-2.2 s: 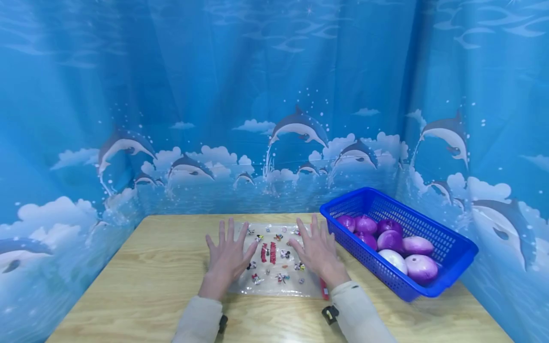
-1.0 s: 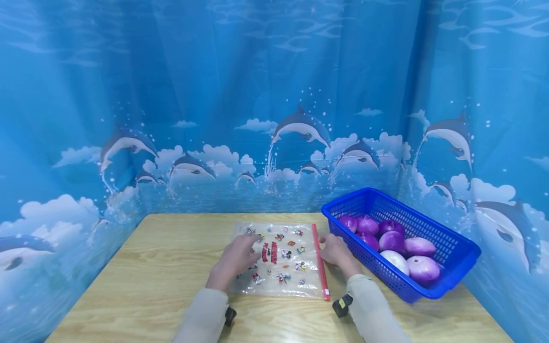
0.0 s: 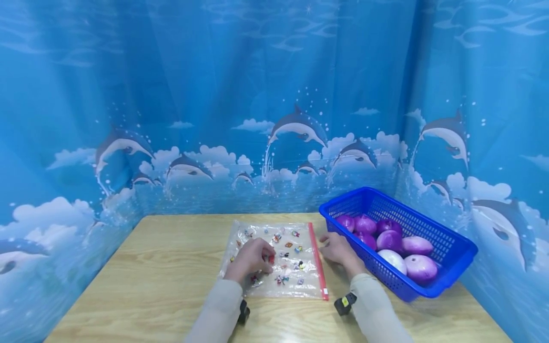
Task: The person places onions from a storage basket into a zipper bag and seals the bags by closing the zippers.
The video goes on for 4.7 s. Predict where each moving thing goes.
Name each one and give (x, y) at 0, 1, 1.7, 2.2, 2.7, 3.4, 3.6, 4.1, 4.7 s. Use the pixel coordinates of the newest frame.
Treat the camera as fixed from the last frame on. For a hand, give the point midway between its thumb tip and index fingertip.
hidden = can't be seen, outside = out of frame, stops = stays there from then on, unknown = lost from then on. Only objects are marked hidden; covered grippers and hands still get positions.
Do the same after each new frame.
clear cartoon-printed bag with red zipper: (274, 260) (265, 258) (264, 254) (264, 250) (261, 246) (258, 247) (257, 244) (255, 247) (261, 252)
left hand: (273, 264) (261, 253) (260, 248) (256, 242) (252, 237) (240, 234) (241, 236) (240, 240) (273, 222)
right hand: (320, 246) (318, 247) (309, 244) (312, 240) (310, 246) (309, 244) (304, 245) (301, 240) (302, 235)

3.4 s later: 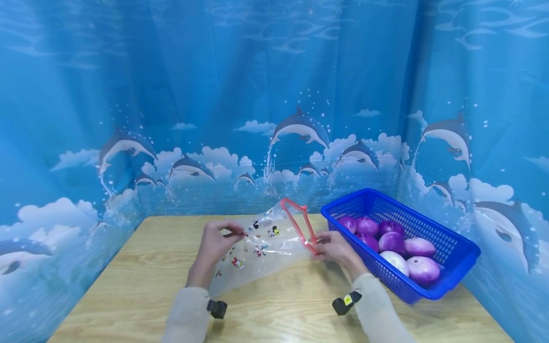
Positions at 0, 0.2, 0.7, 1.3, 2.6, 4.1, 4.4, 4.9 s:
clear cartoon-printed bag with red zipper: (260, 248) (259, 245) (257, 248) (263, 253) (261, 256) (265, 262) (265, 264) (259, 265)
left hand: (242, 235) (243, 237) (243, 241) (276, 223) (297, 231) (267, 235) (268, 236) (271, 238)
right hand: (311, 245) (305, 246) (302, 241) (304, 237) (301, 238) (297, 246) stops

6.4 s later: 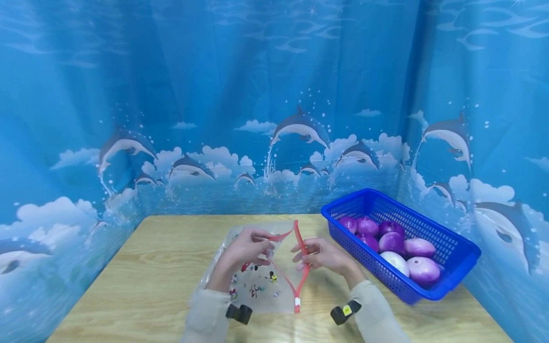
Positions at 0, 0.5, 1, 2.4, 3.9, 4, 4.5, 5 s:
left hand: (275, 243) (276, 244) (277, 245) (266, 236) (270, 240) (270, 240) (270, 235) (268, 232)

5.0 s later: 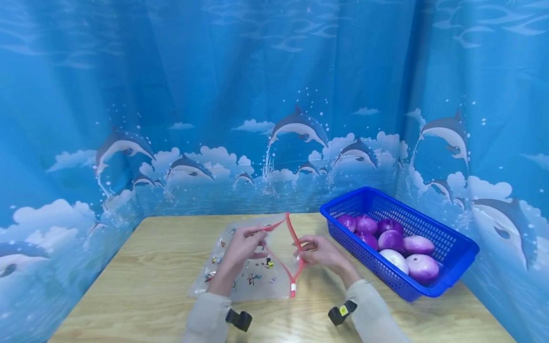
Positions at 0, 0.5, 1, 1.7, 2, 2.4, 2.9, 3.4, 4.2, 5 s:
right hand: (296, 250) (298, 251) (301, 253) (299, 254) (300, 254) (301, 254) (303, 253) (303, 247) (339, 212) (369, 215)

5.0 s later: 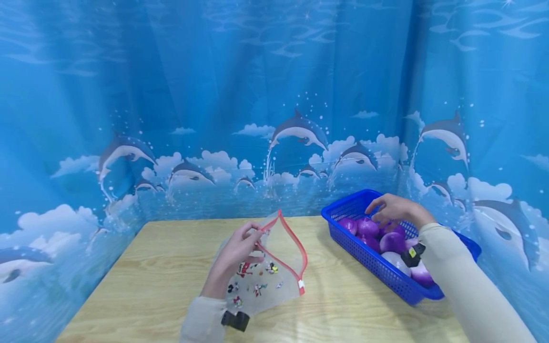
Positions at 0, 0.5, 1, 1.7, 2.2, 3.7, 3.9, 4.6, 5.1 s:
purple and white onion: (392, 243) (392, 243) (394, 244) (395, 244) (395, 242) (363, 220) (353, 218) (327, 222) (302, 228)
right hand: (369, 217) (387, 227) (390, 236) (388, 240) (389, 239) (362, 215) (351, 214) (322, 220) (299, 227)

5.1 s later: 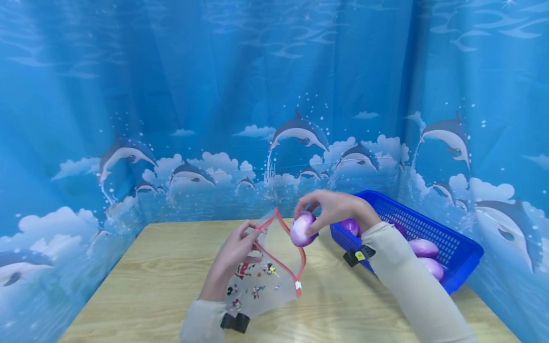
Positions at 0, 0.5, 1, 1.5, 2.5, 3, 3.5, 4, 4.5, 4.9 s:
purple and white onion: (304, 230) (292, 237) (275, 251) (275, 251) (275, 253) (275, 253) stops
right hand: (300, 229) (286, 236) (289, 233) (291, 234) (346, 219) (368, 230) (373, 239) (369, 240) (365, 240) (369, 235)

